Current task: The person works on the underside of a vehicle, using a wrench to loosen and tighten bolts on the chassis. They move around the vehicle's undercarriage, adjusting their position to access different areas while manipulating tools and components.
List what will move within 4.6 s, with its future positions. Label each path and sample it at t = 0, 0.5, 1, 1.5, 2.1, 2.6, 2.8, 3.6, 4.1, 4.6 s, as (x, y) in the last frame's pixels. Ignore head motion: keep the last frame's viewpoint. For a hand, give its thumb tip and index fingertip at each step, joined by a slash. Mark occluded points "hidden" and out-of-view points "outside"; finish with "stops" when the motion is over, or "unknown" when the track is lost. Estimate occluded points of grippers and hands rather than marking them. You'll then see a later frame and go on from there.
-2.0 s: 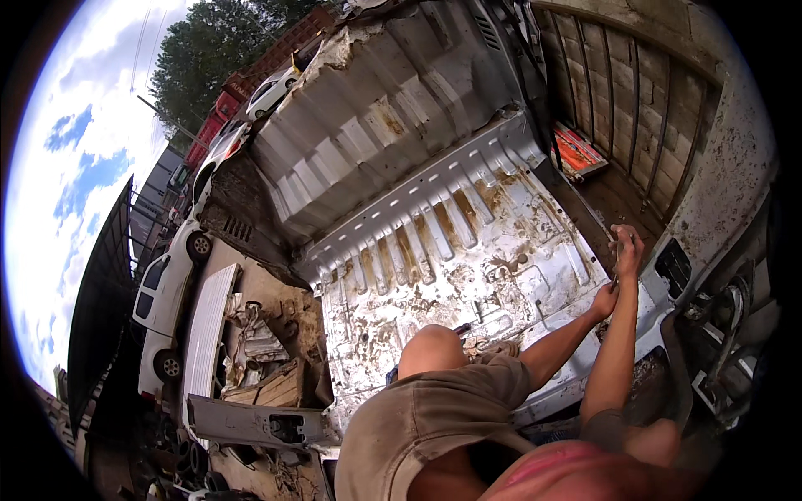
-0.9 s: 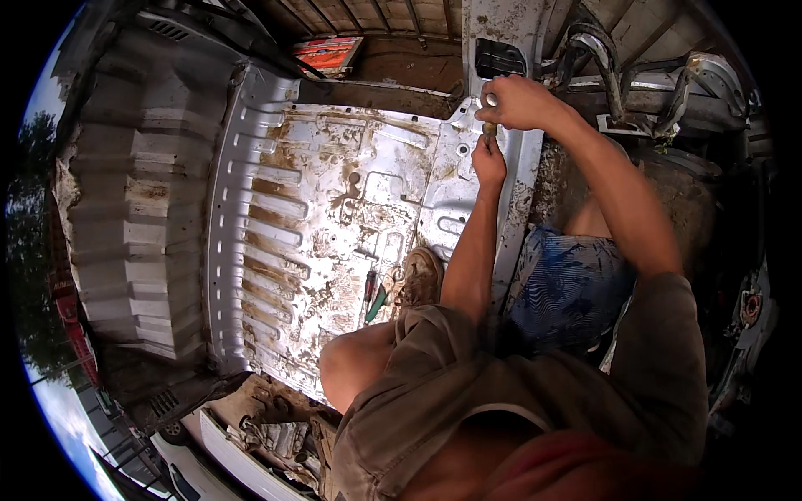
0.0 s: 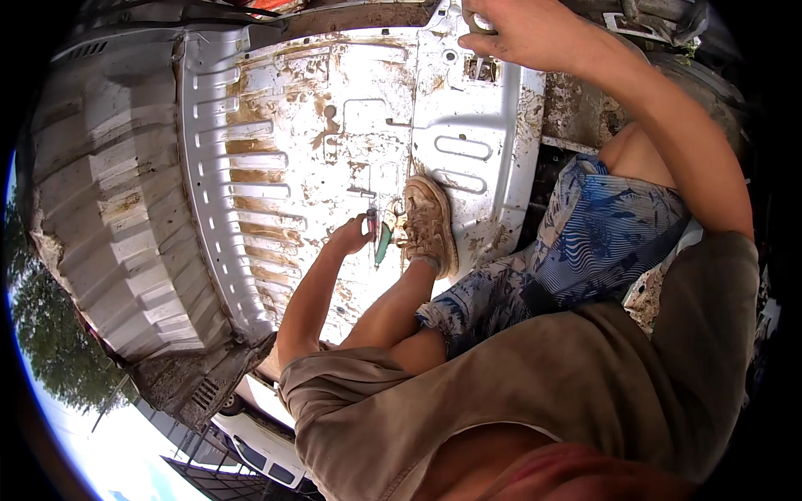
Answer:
long yellow-handled screwdriver: (479, 65) (480, 54) (480, 54) hidden hidden (462, 44) (461, 47) (434, 42) (437, 36) (443, 25)
red and black screwdriver: (372, 228) (370, 224) (359, 213) outside outside outside outside outside hidden hidden
left hand: (372, 234)/(364, 215) (376, 224)/(365, 213) (364, 211)/(353, 203) outside outside outside outside outside outside outside
right hand: (472, 41)/(498, 27) (474, 31)/(492, 12) (455, 34)/(469, 10) (437, 31)/(445, 4) (454, 39)/(454, 20) (471, 8)/outside outside outside unknown

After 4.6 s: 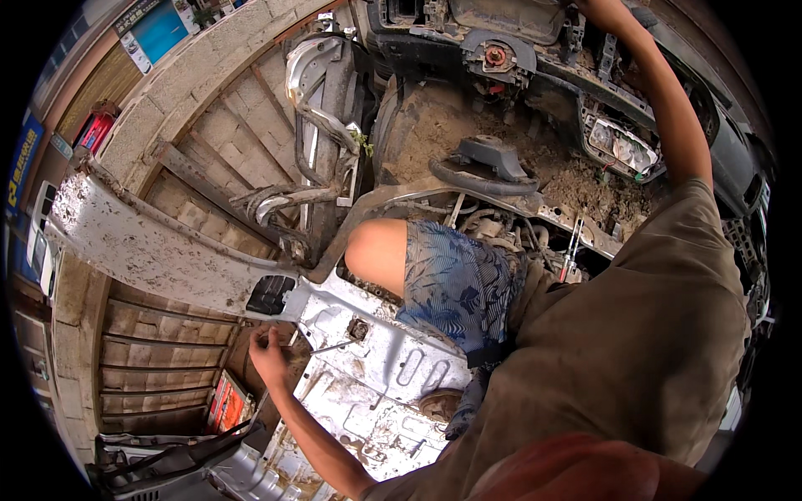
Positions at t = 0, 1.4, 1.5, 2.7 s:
left hand: (274, 326)/(272, 327) (272, 343)/(272, 345) (271, 340)/(271, 343) (269, 336)/(267, 338)
right hand: outside (471, 10)/(469, 4) (472, 9)/(470, 3) (446, 22)/(448, 16)

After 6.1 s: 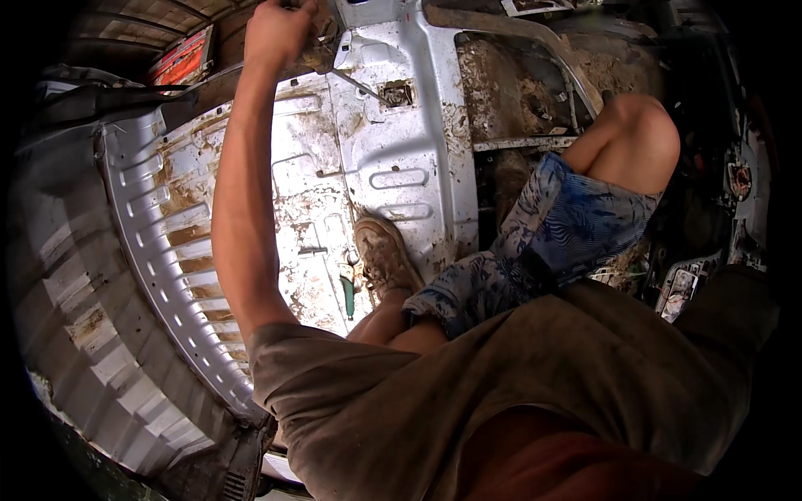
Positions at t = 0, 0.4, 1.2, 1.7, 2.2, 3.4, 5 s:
long yellow-handled screwdriver: (336, 71) (333, 74) (318, 86) (312, 88) (310, 90) (314, 88) (302, 99)
left hand: (313, 4)/(304, 10) (296, 15)/(289, 22) (278, 32)/(276, 41) (270, 37)/(270, 48) (268, 39)/(268, 48) (272, 38)/(270, 46) (286, 31)/(282, 37)

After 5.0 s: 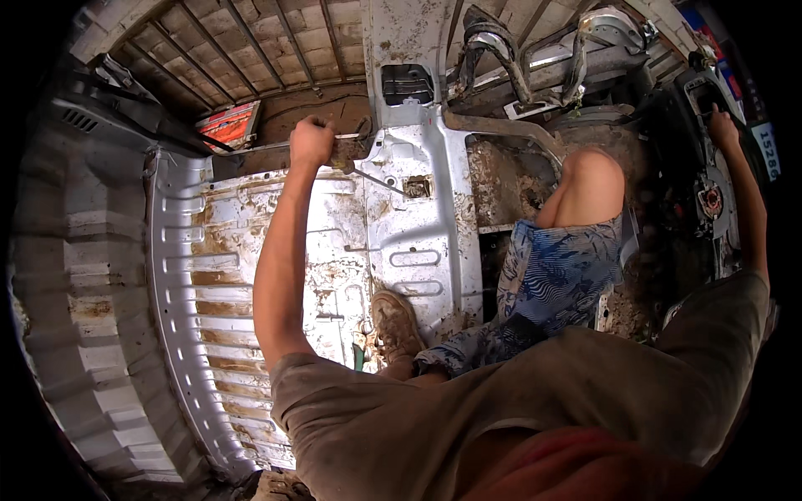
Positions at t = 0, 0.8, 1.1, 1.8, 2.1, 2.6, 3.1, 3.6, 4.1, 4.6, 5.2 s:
long yellow-handled screwdriver: (357, 172) (362, 166) (366, 164) (363, 164) (367, 162) (358, 164) (364, 162) (359, 164) (374, 172) stops
red and black screwdriver: hidden hidden hidden hidden hidden hidden (754, 206) (767, 209) (450, 189) (410, 251) (390, 276)
left hand: (353, 114)/(348, 117) (335, 120)/(333, 127) (337, 117)/(334, 124) (340, 115)/(338, 122) (342, 112)/(340, 120) (334, 116)/(333, 127) (340, 112)/(339, 122) (331, 118)/(331, 129) (358, 158)/(353, 156) (361, 153)/(350, 154) (362, 156)/(357, 151)
right hand: (747, 140)/(745, 125) (725, 137)/(729, 137) (725, 137)/(729, 138) (722, 137)/(726, 138) (721, 133)/(727, 138) (763, 179)/(762, 182) (758, 208)/(758, 209) unknown

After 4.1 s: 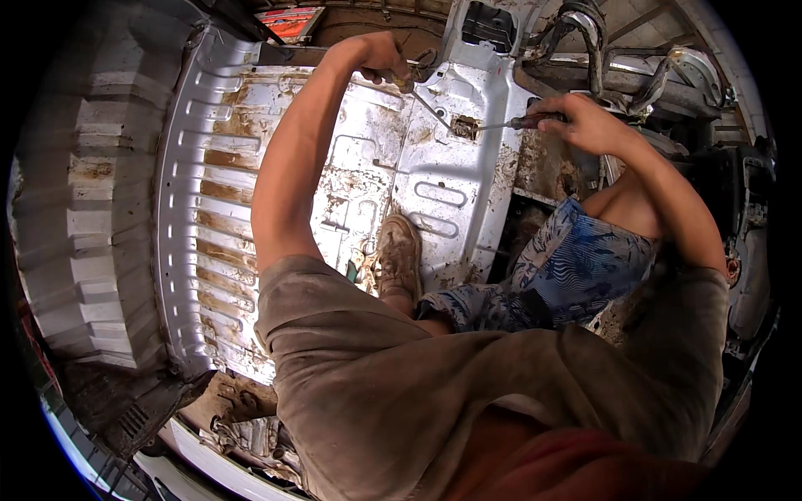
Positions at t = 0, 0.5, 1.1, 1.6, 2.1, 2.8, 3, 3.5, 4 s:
long yellow-handled screwdriver: (416, 95) (414, 93) (418, 95) (436, 89) (521, 67) (724, 285) (720, 366) (730, 388) (710, 386)
red and black screwdriver: (519, 123) (429, 186) (405, 205) (405, 205) (405, 205) hidden hidden hidden hidden
left hand: (405, 76)/(398, 73) (409, 72)/(395, 70) (409, 75)/(403, 70) (449, 68)/(439, 37) (508, 79)/(508, 42) (725, 223)/(737, 234) (708, 269)/(735, 275) (580, 125)/(593, 113) (526, 110)/(529, 88)
right hand: (546, 127)/(537, 119) (449, 201)/(445, 186) (448, 94)/(447, 67) (421, 94)/(424, 72) (532, 46)/(534, 42) (703, 362)/(724, 342) (689, 434)/(709, 420) (713, 417)/(718, 410) (697, 396)/(707, 397)

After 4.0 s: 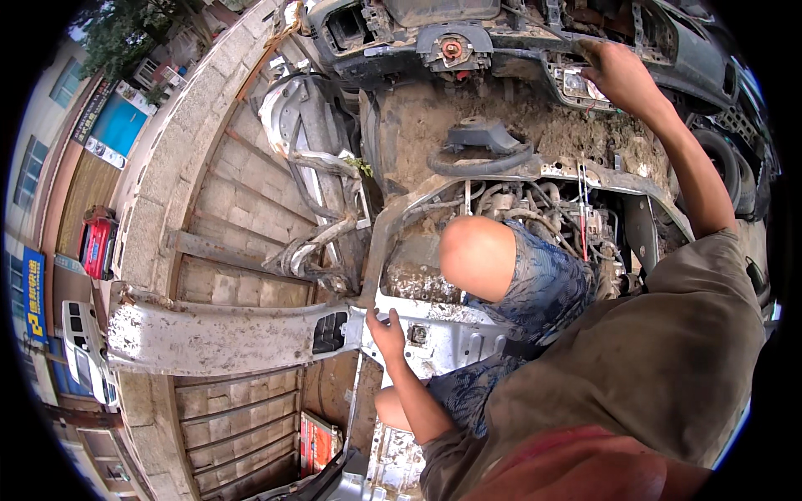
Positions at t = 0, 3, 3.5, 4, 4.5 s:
long yellow-handled screwdriver: (574, 48) hidden hidden hidden (593, 53)
left hand: (394, 310)/(373, 305) (451, 307)/(439, 301) (447, 312)/(437, 305) (444, 303)/(431, 294) (444, 320)/(431, 314)

